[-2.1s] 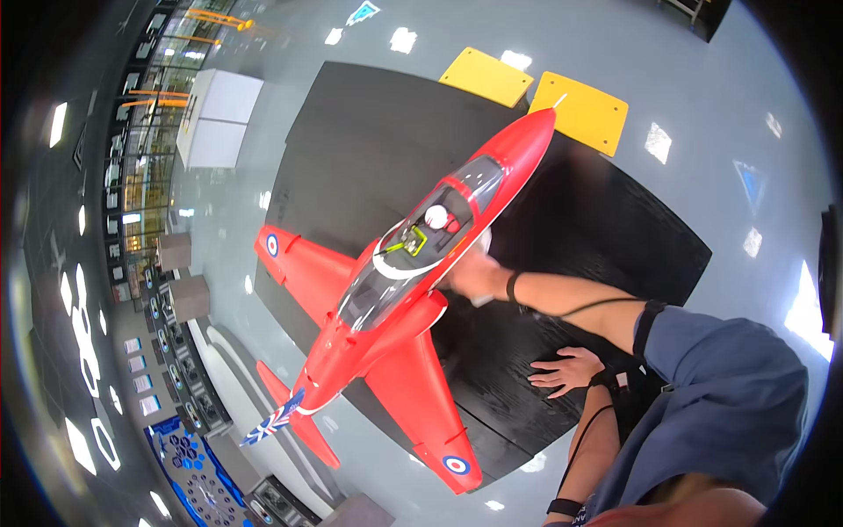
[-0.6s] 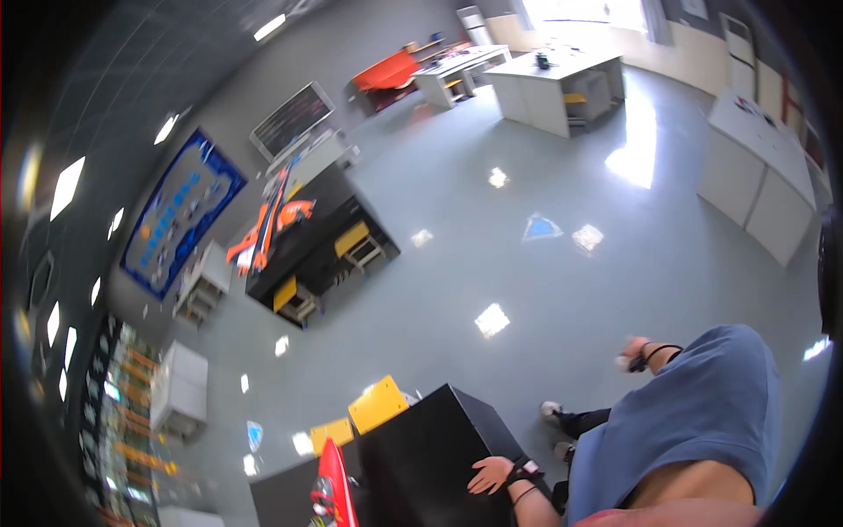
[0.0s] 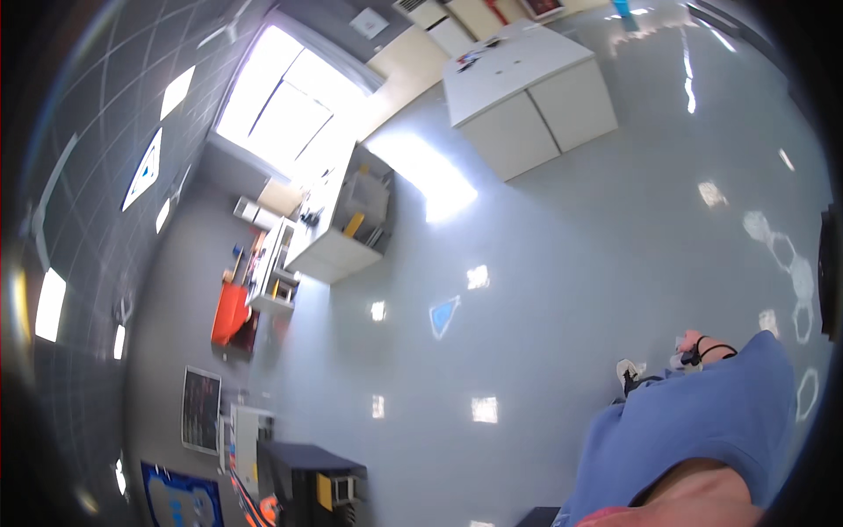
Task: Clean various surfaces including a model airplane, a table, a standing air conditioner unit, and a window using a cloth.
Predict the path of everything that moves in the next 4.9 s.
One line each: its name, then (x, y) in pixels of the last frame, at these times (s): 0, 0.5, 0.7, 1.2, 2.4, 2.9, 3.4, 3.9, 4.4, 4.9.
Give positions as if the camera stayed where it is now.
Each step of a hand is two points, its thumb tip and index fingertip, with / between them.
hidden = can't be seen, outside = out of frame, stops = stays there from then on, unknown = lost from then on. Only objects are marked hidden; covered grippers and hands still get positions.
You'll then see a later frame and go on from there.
gray cleaning cloth: (678, 356) hidden hidden hidden (585, 125) (595, 90) (575, 76) (563, 62) (578, 102) (557, 77)
left hand: (577, 481)/(579, 485) (521, 345)/(520, 346) (541, 310)/(541, 313) (542, 269)/(545, 275) (536, 124)/(533, 127) (545, 117)/(529, 123) (542, 116)/(525, 118) stops
right hand: (677, 353)/(686, 338) (682, 354)/(692, 349) (690, 345)/(702, 342) (689, 300)/(702, 302) (582, 121)/(589, 119) (595, 90)/(598, 83) (576, 80)/(573, 73) (562, 65)/(559, 59) (582, 108)/(574, 101) (560, 80)/(554, 76)

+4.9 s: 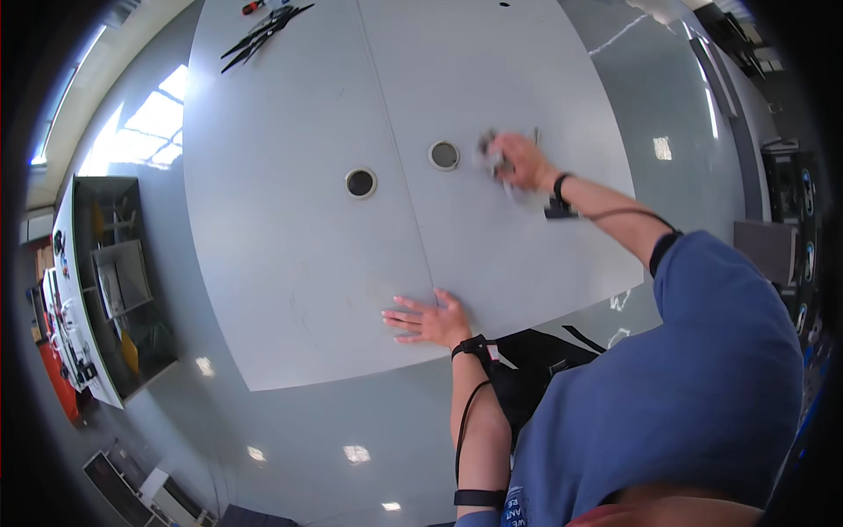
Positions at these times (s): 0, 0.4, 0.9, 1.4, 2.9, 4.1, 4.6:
gray cleaning cloth: (498, 158) (486, 94) (513, 298) (468, 235) (606, 251) (561, 99) (615, 248)
left hand: (436, 292)/(394, 299) (439, 289)/(396, 297) (435, 283)/(393, 294) (396, 284)/(365, 279) (356, 294)/(331, 285) (522, 270)/(498, 255) (524, 269)/(500, 253)
right hand: (499, 170)/(492, 151) (480, 98)/(483, 79) (519, 321)/(510, 308) (471, 252)/(463, 235) (602, 248)/(616, 237) (548, 94)/(555, 83) (605, 258)/(612, 242)

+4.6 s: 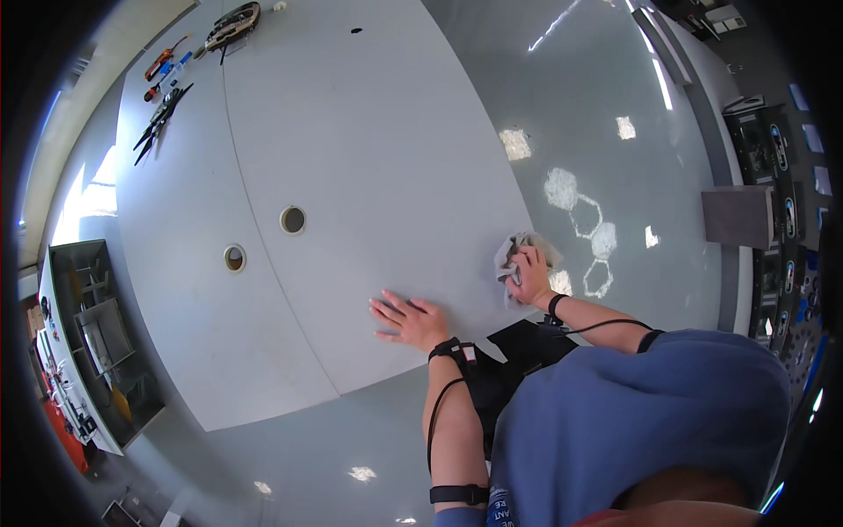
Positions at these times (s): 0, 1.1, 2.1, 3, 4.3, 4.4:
gray cleaning cloth: (520, 261) (461, 161) (405, 73) (434, 133) (408, 134) (414, 134)
left hand: (412, 302)/(383, 292) (439, 286)/(412, 298) (459, 261)/(434, 284) (453, 248)/(440, 272) (432, 177)/(424, 208) (433, 178)/(425, 208)
right hand: (510, 273)/(515, 256) (458, 195)/(456, 175) (402, 80)/(393, 64) (461, 141)/(436, 146) (412, 127)/(393, 146) (427, 123)/(411, 144)

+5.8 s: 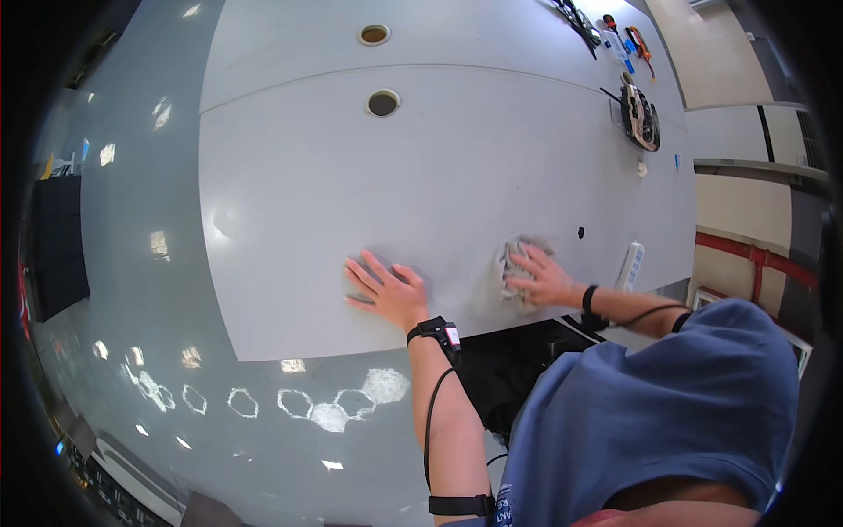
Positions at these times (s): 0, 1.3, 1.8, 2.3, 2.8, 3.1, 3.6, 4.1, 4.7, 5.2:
gray cleaning cloth: (522, 270) (572, 281) (567, 203) (517, 78) (583, 205) (575, 241) (582, 101) (554, 269) (584, 203) (528, 265)
left hand: (392, 269)/(362, 253) (387, 259)/(363, 238) (451, 228)/(419, 223) (458, 238)/(425, 231) (463, 234)/(430, 227) (462, 235)/(429, 228) (460, 235)/(427, 228) (450, 236)/(418, 228) (444, 229)/(413, 223) (448, 220)/(416, 216)
right hand: (527, 290)/(507, 277) (547, 305)/(558, 281) (547, 211)/(559, 189) (503, 92)/(503, 69) (570, 223)/(576, 198) (571, 263)/(565, 236) (567, 108)/(580, 88) (541, 293)/(549, 263) (563, 207)/(583, 187) (510, 280)/(520, 258)

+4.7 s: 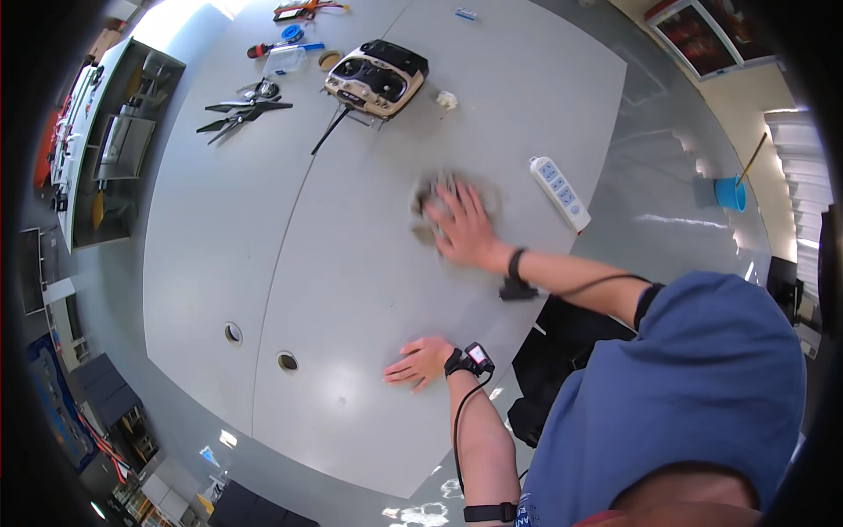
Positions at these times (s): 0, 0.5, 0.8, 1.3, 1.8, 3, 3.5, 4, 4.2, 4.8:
gray cleaning cloth: (448, 208) (474, 303) (472, 304) (465, 134) (524, 98) (582, 76) (519, 183) (599, 110) (596, 80) (581, 67)
white power strip: (560, 194) (560, 194) (560, 194) (560, 194) (513, 254) (502, 264) (505, 263) (528, 254) (536, 253) (536, 253)
left hand: (401, 351)/(383, 373) (396, 345)/(380, 367) (407, 338)/(382, 356) (542, 216)/(505, 206) (523, 253)/(481, 259) (512, 264)/(472, 276) (532, 277)/(486, 298) (531, 241)/(498, 242) (539, 218)/(506, 217) (565, 136)/(523, 145)
right hand: (441, 236)/(428, 206) (476, 326)/(460, 316) (481, 326)/(459, 321) (474, 154)/(451, 131) (518, 125)/(507, 95) (573, 91)/(569, 65) (529, 219)/(509, 196) (596, 130)/(584, 102) (590, 91)/(584, 65) (592, 94)/(576, 69)

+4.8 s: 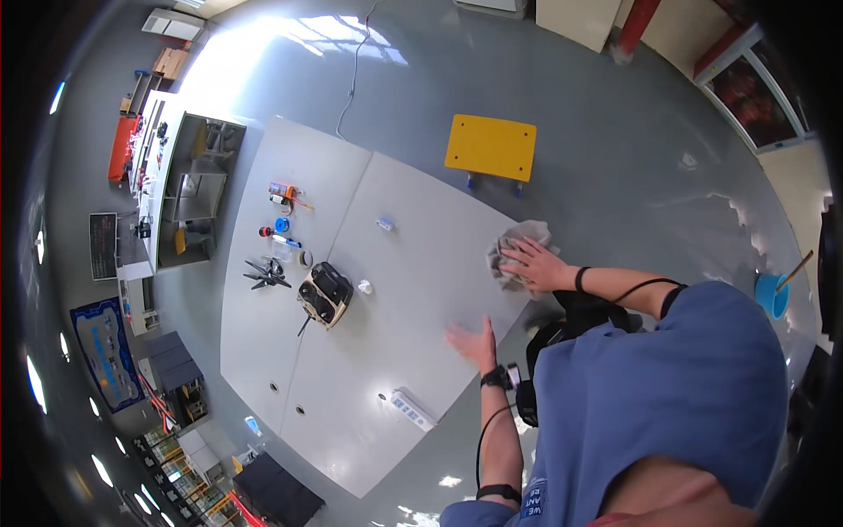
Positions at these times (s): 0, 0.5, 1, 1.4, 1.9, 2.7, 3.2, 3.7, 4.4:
gray cleaning cloth: (519, 254) (481, 216) (415, 203) (478, 256) (398, 157) (459, 260) (380, 238) (480, 233) (480, 233)
small blue and white packet: (385, 224) (385, 224) (394, 245) (411, 319) stops
crumpled white paper ball: (365, 286) (365, 286) (365, 286) (365, 286) (365, 286) (365, 286) (365, 286) (365, 286) (370, 233)
left hand: (488, 317)/(446, 323) (521, 289)/(467, 302) (524, 287)/(468, 297) (527, 284)/(472, 296) (526, 286)/(472, 298) (525, 282)/(474, 297) (529, 279)/(478, 289) (446, 306)/(411, 318) (392, 224)/(386, 226)
right hand: (523, 283)/(504, 265) (493, 235)/(466, 224) (415, 223)/(396, 205) (498, 268)/(467, 268) (397, 163)/(386, 145) (479, 265)/(455, 274) (389, 261)/(366, 254) (485, 251)/(463, 236) (484, 258)/(462, 241)

